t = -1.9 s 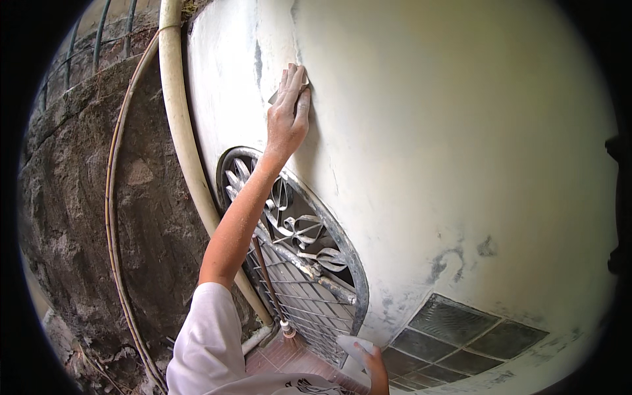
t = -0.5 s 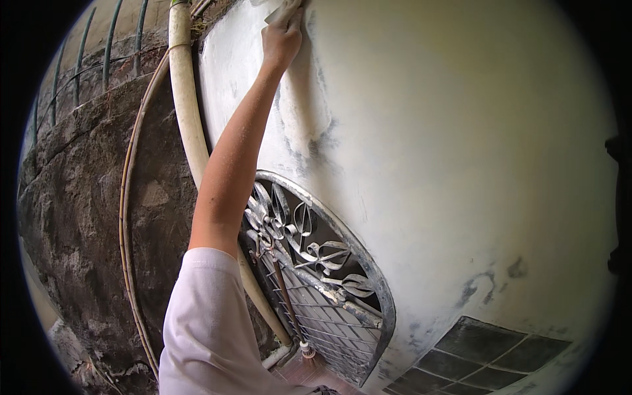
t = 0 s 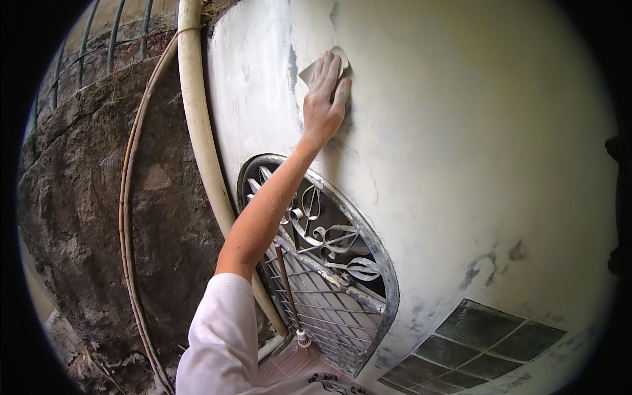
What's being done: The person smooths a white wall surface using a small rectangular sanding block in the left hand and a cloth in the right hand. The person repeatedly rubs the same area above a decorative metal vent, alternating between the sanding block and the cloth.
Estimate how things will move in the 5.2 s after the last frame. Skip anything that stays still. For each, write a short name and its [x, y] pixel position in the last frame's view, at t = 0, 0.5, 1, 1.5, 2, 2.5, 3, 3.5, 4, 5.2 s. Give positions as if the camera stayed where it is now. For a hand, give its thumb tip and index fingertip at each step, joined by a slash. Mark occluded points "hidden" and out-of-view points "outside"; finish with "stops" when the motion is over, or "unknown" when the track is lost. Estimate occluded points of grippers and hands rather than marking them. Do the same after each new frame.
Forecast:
small sandpaper piece: [324, 67] [316, 62] [358, 259] [378, 233] [376, 235] [373, 238] [370, 229] hidden hidden hidden
large dusty gray sanding sheet: hidden hidden [377, 297] [349, 272] [338, 238] [346, 245] [340, 226] [326, 46] [306, 5] [327, 110]
left hand: [346, 83]/[336, 57] [324, 71]/[322, 58] [340, 253]/[355, 243] [348, 266]/[362, 246] [346, 238]/[347, 227] [319, 269]/[346, 232] [326, 243]/[342, 213] [352, 62]/[336, 34] [338, 9]/outside [353, 124]/[336, 83]
right hand: [378, 360]/[378, 357] [386, 366]/[387, 366] [375, 295]/[380, 286] [366, 272]/[363, 258] [371, 273]/[371, 255] [366, 240]/[373, 226] [358, 230]/[369, 222] [414, 244]/[423, 227] [447, 265]/[448, 256] [389, 270]/[384, 253]

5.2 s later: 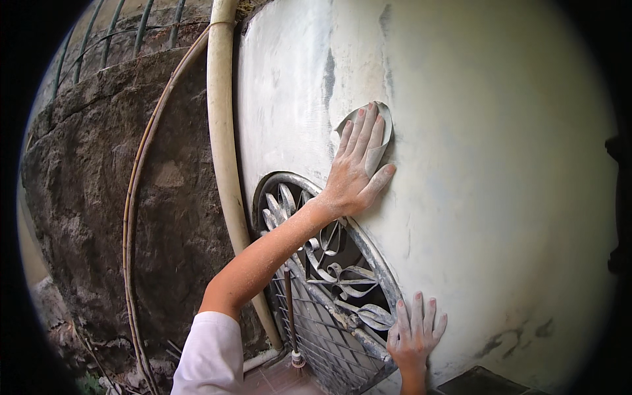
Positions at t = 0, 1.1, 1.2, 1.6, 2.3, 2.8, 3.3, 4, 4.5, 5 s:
large dusty gray sanding sheet: [364, 133] [370, 39] outside [346, 34] outside [357, 147] [316, 52] [316, 97] [315, 122] [329, 143]
left hand: [394, 155]/[379, 103] [397, 62]/[383, 20] [396, 4]/outside [377, 49]/[358, 19] outside [385, 164]/[358, 125] [334, 51]/[313, 46] [340, 95]/[312, 88] [341, 115]/[312, 105] [353, 127]/[321, 117]
right hand: [403, 322]/[402, 304] [374, 328]/[369, 311] [375, 328]/[370, 310] [371, 330]/[370, 313] [374, 332]/[375, 319] [370, 335]/[370, 322] [365, 337]/[363, 328] [365, 337]/[362, 330] [366, 335]/[363, 328] [363, 331]/[364, 324]

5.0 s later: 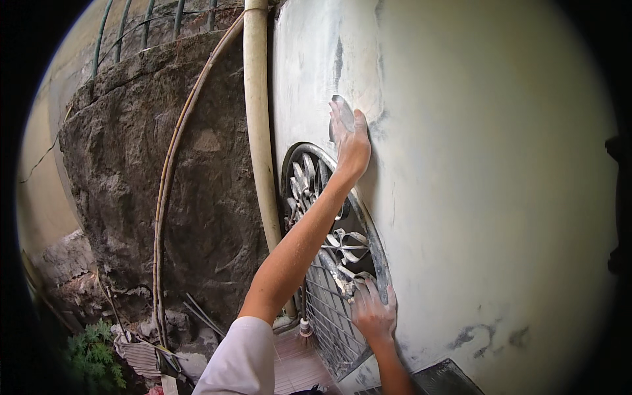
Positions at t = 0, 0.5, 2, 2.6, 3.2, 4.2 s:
large dusty gray sanding sheet: [341, 118] [365, 119] [330, 98] [328, 87] [329, 89] [356, 76]
left hand: [360, 105]/[337, 96] [386, 113]/[358, 92] [346, 89]/[330, 80] [343, 79]/[327, 72] [344, 73]/[333, 74] [382, 77]/[355, 58]

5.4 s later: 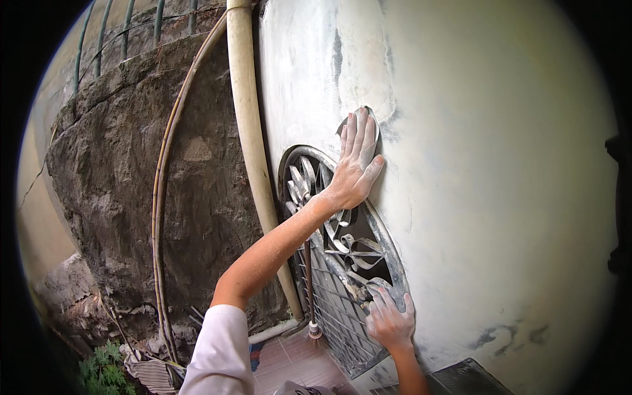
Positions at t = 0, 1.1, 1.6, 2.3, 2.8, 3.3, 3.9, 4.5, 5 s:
large dusty gray sanding sheet: [357, 128] [353, 18] [335, 40] outside [343, 136] outside [349, 93] [342, 97] [324, 1]
left hand: [380, 147]/[364, 105] [370, 38]/[361, 7] [355, 60]/[344, 29] outside [358, 157]/[350, 119] outside [368, 116]/[354, 80] [364, 120]/[346, 84] [345, 2]/outside

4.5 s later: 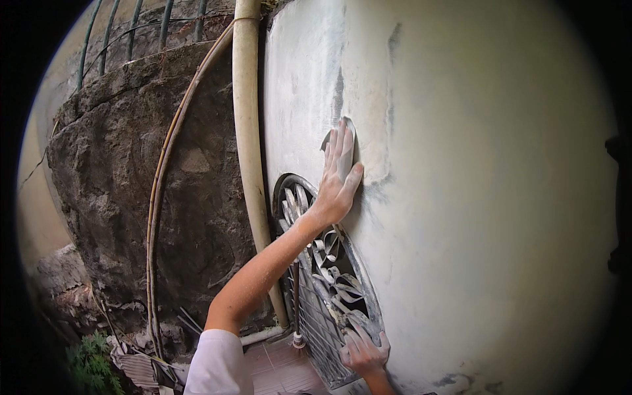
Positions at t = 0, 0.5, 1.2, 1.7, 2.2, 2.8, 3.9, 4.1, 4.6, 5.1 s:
large dusty gray sanding sheet: [340, 139] [332, 27] [348, 164] [338, 21] [352, 146] [355, 199] [361, 180] [361, 74] [353, 207] [356, 161]
left hand: [360, 165]/[346, 124] [354, 32]/[336, 16] [370, 185]/[353, 144] [359, 31]/[345, 16] [380, 176]/[358, 131] [375, 219]/[363, 175] [379, 207]/[371, 161] [383, 100]/[367, 61] [374, 227]/[359, 188] [383, 174]/[357, 149]

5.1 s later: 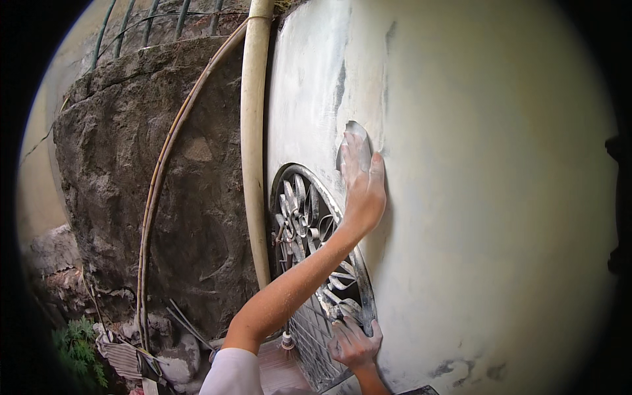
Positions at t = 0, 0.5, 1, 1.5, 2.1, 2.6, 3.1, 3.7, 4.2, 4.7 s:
large dusty gray sanding sheet: [354, 145] [352, 47] [376, 105] [358, 105] [341, 106] outside [320, 60] [355, 53] [377, 108] [332, 160]
left hand: [378, 156]/[356, 136] [367, 55]/[352, 44] [391, 135]/[377, 95] outside [355, 124]/[342, 95] outside [334, 63]/[320, 60] [369, 64]/[352, 43] [393, 135]/[379, 96] [348, 159]/[332, 140]

